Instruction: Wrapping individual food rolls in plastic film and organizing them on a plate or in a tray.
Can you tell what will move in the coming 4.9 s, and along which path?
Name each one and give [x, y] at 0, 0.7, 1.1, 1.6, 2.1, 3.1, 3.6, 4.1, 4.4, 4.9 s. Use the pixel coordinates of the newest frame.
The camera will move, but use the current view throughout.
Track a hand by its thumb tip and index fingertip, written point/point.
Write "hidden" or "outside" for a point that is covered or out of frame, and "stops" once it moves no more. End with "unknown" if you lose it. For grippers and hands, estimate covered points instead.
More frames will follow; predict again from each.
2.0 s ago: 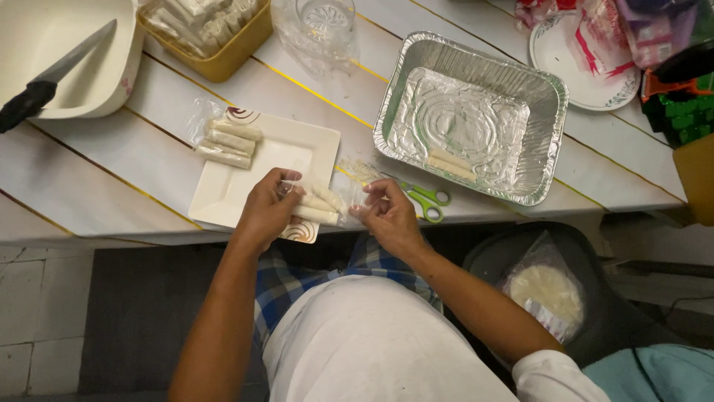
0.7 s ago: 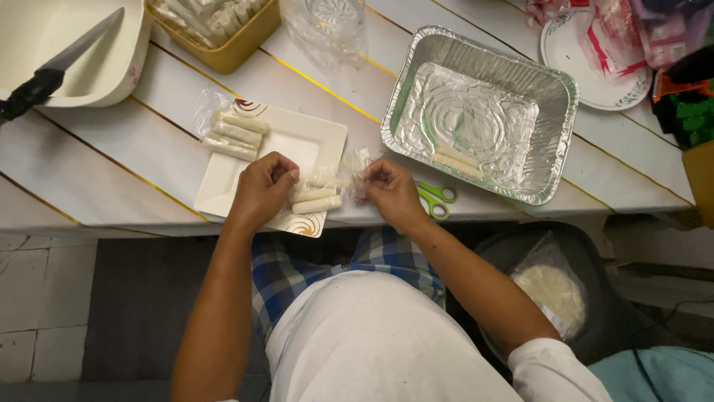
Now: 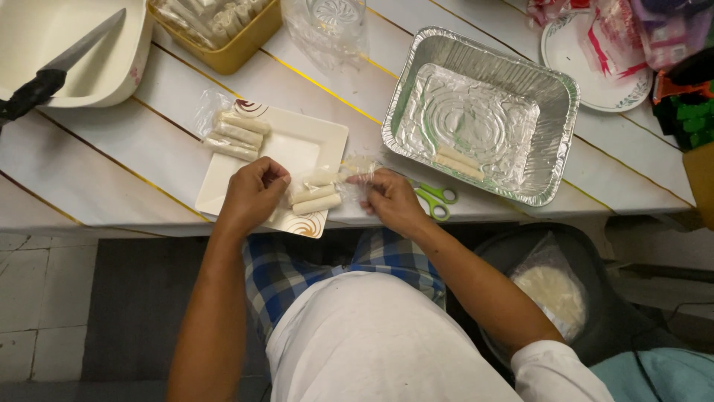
clear plastic bag of food rolls: [320, 191] [320, 197] [320, 186] [319, 179] [305, 172] [298, 170] [301, 191] [305, 199] stops
left hand: [283, 184]/[285, 180] [343, 171]/[342, 167] [335, 153]/[335, 154] [331, 144]/[329, 143] [287, 143]/[286, 145] [303, 184]/[291, 171] [307, 200]/[297, 187] [297, 202]/[297, 185] [305, 206]/[293, 195] [305, 217]/[290, 201]
right hand: [370, 191]/[351, 179] [370, 189]/[348, 182] [353, 188]/[337, 170] [332, 177]/[336, 152] [315, 160]/[309, 159] [305, 171]/[301, 173] [311, 167]/[304, 171] [307, 225]/[306, 175] [304, 221]/[313, 191] [303, 224]/[305, 181]

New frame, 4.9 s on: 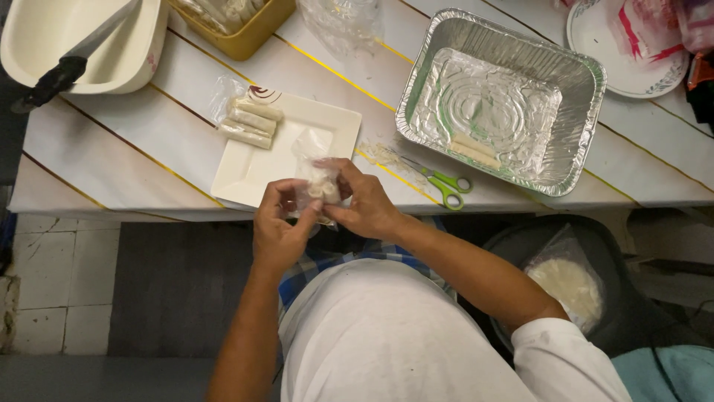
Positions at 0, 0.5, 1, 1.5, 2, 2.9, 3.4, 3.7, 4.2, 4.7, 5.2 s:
left hand: [319, 202]/[303, 186] [319, 189]/[313, 188] [313, 172]/[312, 178] [332, 156]/[329, 160] [311, 172]/[306, 147] [295, 171]/[300, 167] [293, 162]/[298, 158] [277, 170]/[274, 159] [287, 169]/[293, 160] [313, 170]/[308, 157] [362, 205]/[356, 201]
right hand: [316, 210]/[318, 166] [322, 206]/[323, 161] [348, 177]/[354, 174] [354, 190]/[356, 193] [380, 201]/[361, 170] [363, 197]/[362, 184] [350, 190]/[359, 188] [365, 181]/[354, 181] [351, 180]/[353, 175] [355, 175]/[349, 170] [365, 199]/[355, 188]

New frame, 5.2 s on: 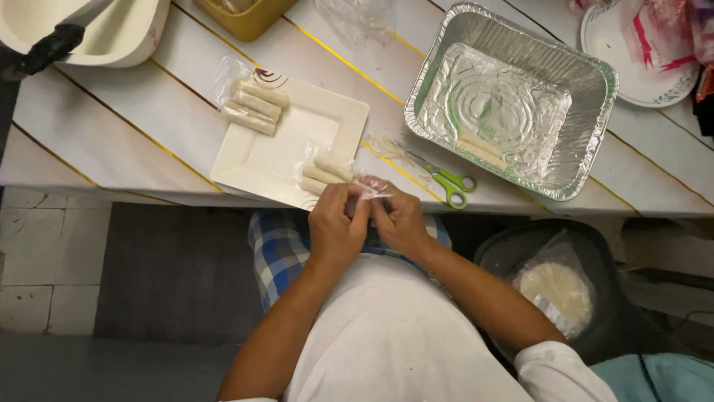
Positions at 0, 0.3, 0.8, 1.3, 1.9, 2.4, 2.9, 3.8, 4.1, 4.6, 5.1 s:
clear plastic bag of food rolls: [329, 176] [328, 179] [329, 178] [323, 173] [321, 177] [324, 164] [308, 153] [331, 165] [324, 152] [328, 155] [341, 168]
left hand: [366, 197]/[361, 193] [368, 209]/[366, 204] [387, 213]/[383, 213] [371, 197]/[363, 190] [300, 148]/[300, 147] [291, 137]/[292, 142] [256, 147]/[304, 128] [259, 140]/[311, 125] [264, 147]/[312, 129] [305, 162]/[307, 126] [285, 155]/[322, 131]
right hand: [370, 191]/[360, 180] [366, 204]/[366, 209] [361, 212]/[357, 183] [364, 209]/[355, 195] [365, 198]/[356, 185] [357, 171]/[348, 160] [327, 134]/[310, 124] [336, 150]/[322, 150] [338, 141]/[363, 152] [367, 121]/[367, 120] [366, 163]/[392, 162]

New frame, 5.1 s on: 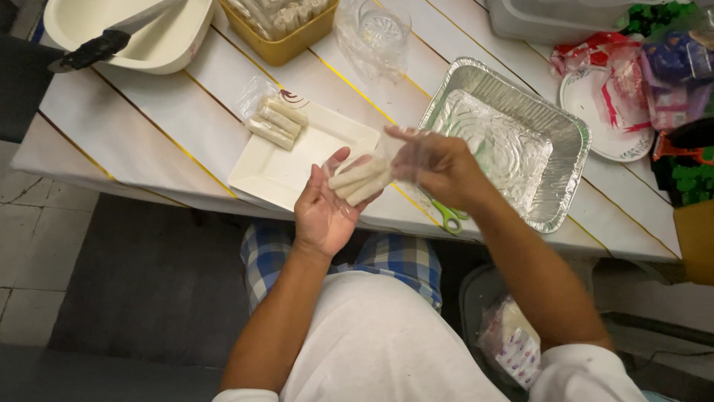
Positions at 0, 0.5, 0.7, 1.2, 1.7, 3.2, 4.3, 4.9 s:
clear plastic bag of food rolls: [363, 180] [373, 184] [373, 183] [365, 178] [337, 181] [342, 196] stops
left hand: [311, 165]/[346, 147] [346, 175]/[369, 172] [349, 174]/[368, 171] [330, 161]/[351, 163] [327, 160]/[322, 153] [322, 172]/[327, 158] [328, 169]/[329, 166] [324, 168]/[328, 158]
right hand: [389, 176]/[412, 178] [393, 172]/[399, 127] [392, 174]/[397, 126] [386, 183]/[385, 146] [381, 193]/[396, 195] [388, 226]/[402, 197] [392, 220]/[394, 197] [408, 222]/[404, 208]

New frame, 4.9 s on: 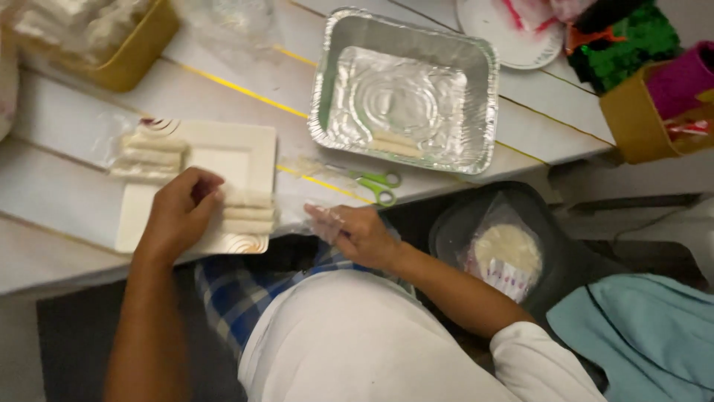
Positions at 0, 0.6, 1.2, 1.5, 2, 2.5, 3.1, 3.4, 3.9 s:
single white food roll: [394, 138] [394, 138] [394, 133] [394, 134] [398, 130] [423, 129] [378, 207] [358, 230] [341, 219]
left hand: [218, 196]/[219, 182] [217, 177]/[216, 167] [209, 161]/[196, 148] [216, 158]/[204, 146] [218, 158]/[207, 143] [295, 219]/[300, 217] [322, 242]/[298, 241] [331, 239]/[304, 233] [320, 220]/[315, 223]
right hand: [317, 230]/[308, 216] [417, 139]/[415, 117] [412, 123]/[402, 108] [410, 133]/[399, 115] [413, 121]/[403, 108] [428, 123]/[425, 113] [387, 206]/[383, 194] [371, 232]/[366, 219] [357, 221]/[355, 207]

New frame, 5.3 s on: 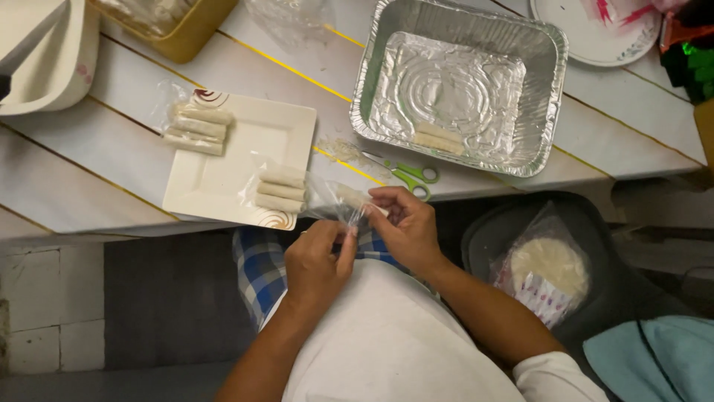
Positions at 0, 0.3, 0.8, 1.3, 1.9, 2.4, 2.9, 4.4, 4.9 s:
single white food roll: [356, 199] [336, 200] [325, 190] [330, 189] [329, 190] [324, 191] [313, 195] [308, 187] [306, 191]
left hand: [352, 232]/[349, 235] [350, 228]/[347, 231] [349, 220]/[344, 224] [353, 223]/[345, 227] [357, 218]/[351, 222] [360, 222]/[354, 226] [357, 221]/[351, 223] [354, 225]/[348, 229] [356, 229]/[351, 235]
right hand: [366, 209]/[371, 194] [352, 209]/[357, 188] [340, 192]/[350, 172] [344, 197]/[354, 183] [347, 208]/[351, 188] [339, 211]/[351, 166] [339, 227]/[345, 184] [338, 199]/[340, 164] [332, 211]/[333, 178]

